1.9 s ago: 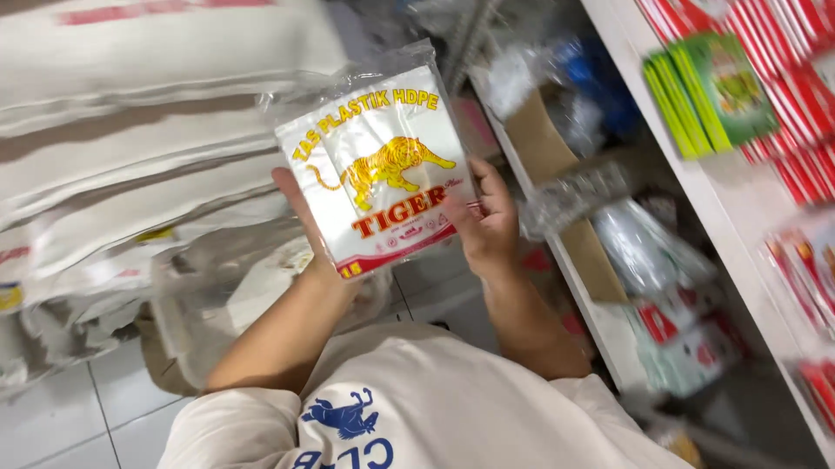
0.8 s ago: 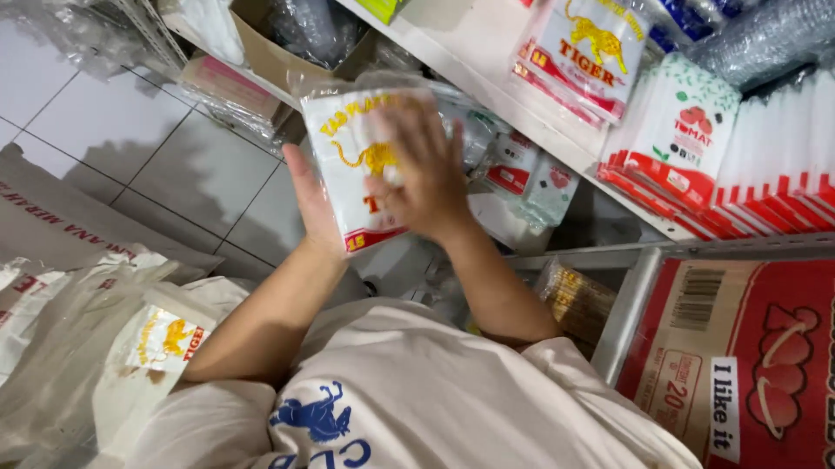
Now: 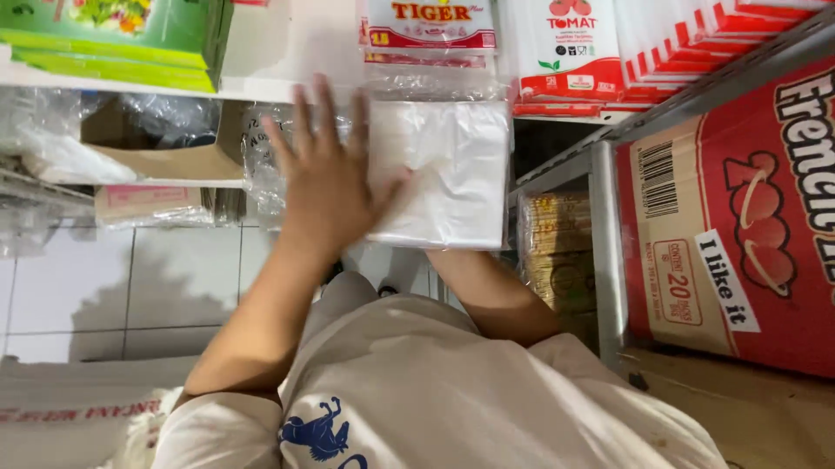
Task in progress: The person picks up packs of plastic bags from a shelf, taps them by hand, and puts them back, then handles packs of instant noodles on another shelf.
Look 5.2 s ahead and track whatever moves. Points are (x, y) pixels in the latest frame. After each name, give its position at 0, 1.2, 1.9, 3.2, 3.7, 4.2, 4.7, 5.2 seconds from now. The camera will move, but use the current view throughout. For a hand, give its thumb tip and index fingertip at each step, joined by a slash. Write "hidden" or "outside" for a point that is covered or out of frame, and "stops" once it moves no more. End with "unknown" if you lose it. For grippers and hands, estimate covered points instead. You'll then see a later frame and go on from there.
Tiger plastic bag pack: (411, 169) outside outside stops
Tiger plastic bag pack: hidden hidden hidden hidden hidden hidden outside (226, 416)
left hand: (424, 183)/(380, 97) (401, 48)/outside (371, 119)/(324, 46) unknown
right hand: (450, 161)/(408, 101) outside (399, 98)/(398, 65) outside outside unknown

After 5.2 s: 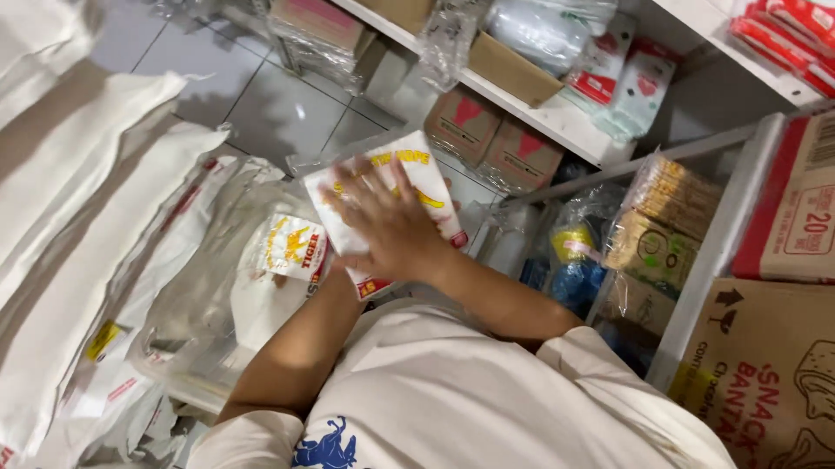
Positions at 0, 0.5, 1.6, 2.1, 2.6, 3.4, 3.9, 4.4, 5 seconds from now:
Tiger plastic bag pack: (385, 208) (416, 171) (632, 65) outside outside outside outside hidden hidden
left hand: (338, 253)/(331, 185) (389, 203)/(393, 140) (693, 131)/(717, 22) outside outside (522, 5)/outside (366, 152)/(361, 136) (318, 218)/(299, 205) (305, 213)/(290, 205)
right hand: (335, 262)/(332, 185) (380, 224)/(385, 147) (734, 24)/outside outside outside (636, 7)/outside (488, 58)/(471, 47) (367, 159)/(345, 155) (317, 148)/(298, 153)

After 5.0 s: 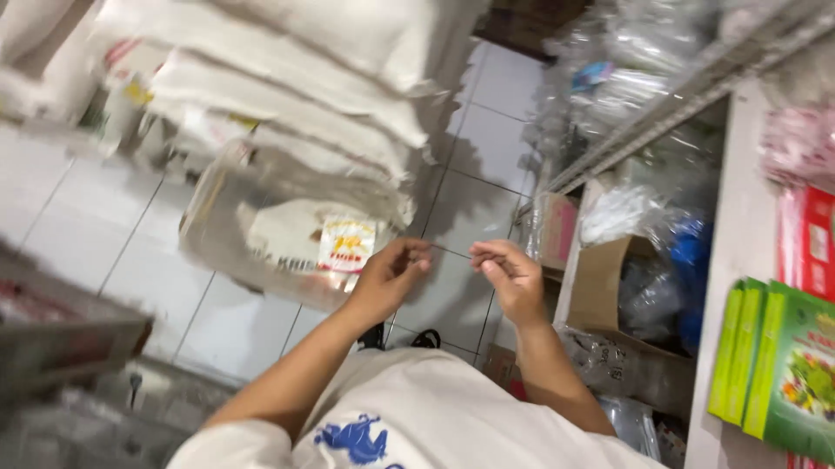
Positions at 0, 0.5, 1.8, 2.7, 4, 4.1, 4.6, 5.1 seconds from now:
red Urai noodle pack: hidden hidden hidden (530, 86) (530, 86) (530, 86) (513, 117) (512, 92)
left hand: (425, 263)/(429, 245) (479, 213)/(488, 213) (435, 31)/(437, 35) (482, 98)/(473, 92) (499, 134)/(501, 136) (490, 128)/(492, 131) (478, 129)/(472, 130) (474, 124)/(474, 128)
right hand: (488, 261)/(479, 245) (550, 208)/(543, 192) outside outside (526, 162)/(518, 159) (532, 160)/(526, 157) (549, 119)/(547, 126) (547, 82)/(540, 87)

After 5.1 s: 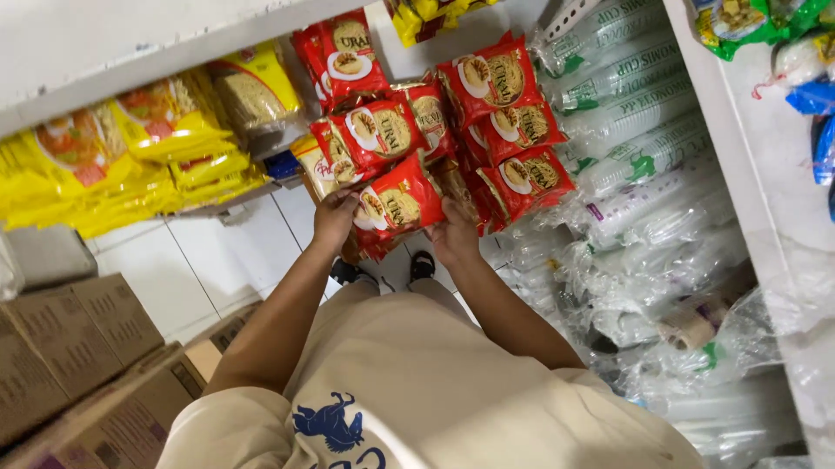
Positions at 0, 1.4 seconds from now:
red Urai noodle pack: (397, 203) (301, 289)
left hand: (354, 195)/(355, 194) (283, 271)/(287, 258)
right hand: (450, 199)/(442, 197) (354, 303)/(344, 272)

